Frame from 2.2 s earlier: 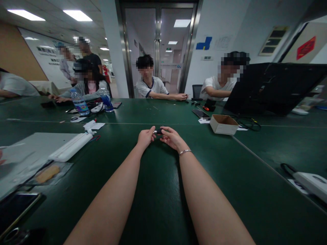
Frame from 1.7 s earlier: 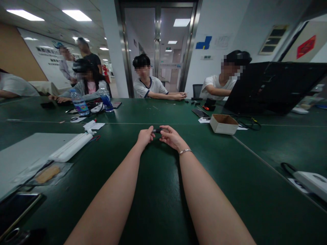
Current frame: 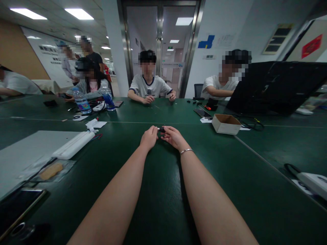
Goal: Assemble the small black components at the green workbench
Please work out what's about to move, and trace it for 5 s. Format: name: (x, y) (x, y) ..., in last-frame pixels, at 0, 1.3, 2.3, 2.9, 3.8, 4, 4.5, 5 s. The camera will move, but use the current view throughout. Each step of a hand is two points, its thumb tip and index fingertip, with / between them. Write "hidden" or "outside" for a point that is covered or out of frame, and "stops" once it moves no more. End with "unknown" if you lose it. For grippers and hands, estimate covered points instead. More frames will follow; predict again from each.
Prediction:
left hand: (156, 127)/(157, 134) (156, 126)/(157, 134) (156, 127)/(157, 134) (155, 126)/(156, 127) stops

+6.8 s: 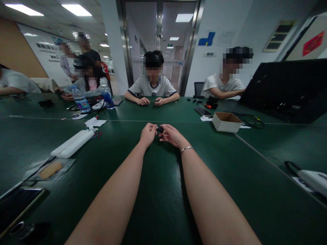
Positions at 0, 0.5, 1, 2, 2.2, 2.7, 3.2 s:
right hand: (159, 129)/(162, 125) (160, 128)/(163, 124) (160, 127)/(162, 126) (160, 127)/(161, 126) (160, 127)/(162, 126) (160, 128)/(161, 127) (157, 136)/(158, 130)

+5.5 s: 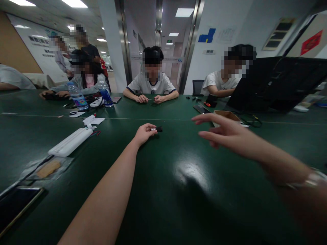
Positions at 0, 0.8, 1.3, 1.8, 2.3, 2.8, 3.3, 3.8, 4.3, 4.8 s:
left hand: (159, 132)/(156, 128) (156, 128)/(155, 126) (157, 126)/(155, 127) (156, 123)/(154, 126) (154, 123)/(153, 127) (155, 123)/(153, 127) (158, 126)/(154, 125) (157, 127)/(154, 124) (155, 121)/(154, 128) (154, 122)/(152, 132)
right hand: (203, 131)/(201, 122) (160, 130)/(162, 125) (162, 129)/(162, 123) (161, 128)/(161, 124) (161, 129)/(160, 125) (161, 129)/(160, 124) (161, 128)/(161, 124) (161, 127)/(161, 125) (161, 126)/(162, 125) (160, 130)/(160, 126)

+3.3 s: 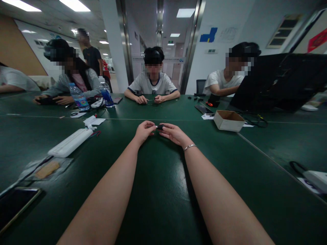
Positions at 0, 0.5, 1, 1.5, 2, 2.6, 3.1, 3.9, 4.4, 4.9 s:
left hand: (158, 127)/(154, 125) (157, 127)/(154, 125) (155, 122)/(154, 128) (155, 122)/(152, 133) (159, 127)/(155, 128) (155, 124)/(156, 125) stops

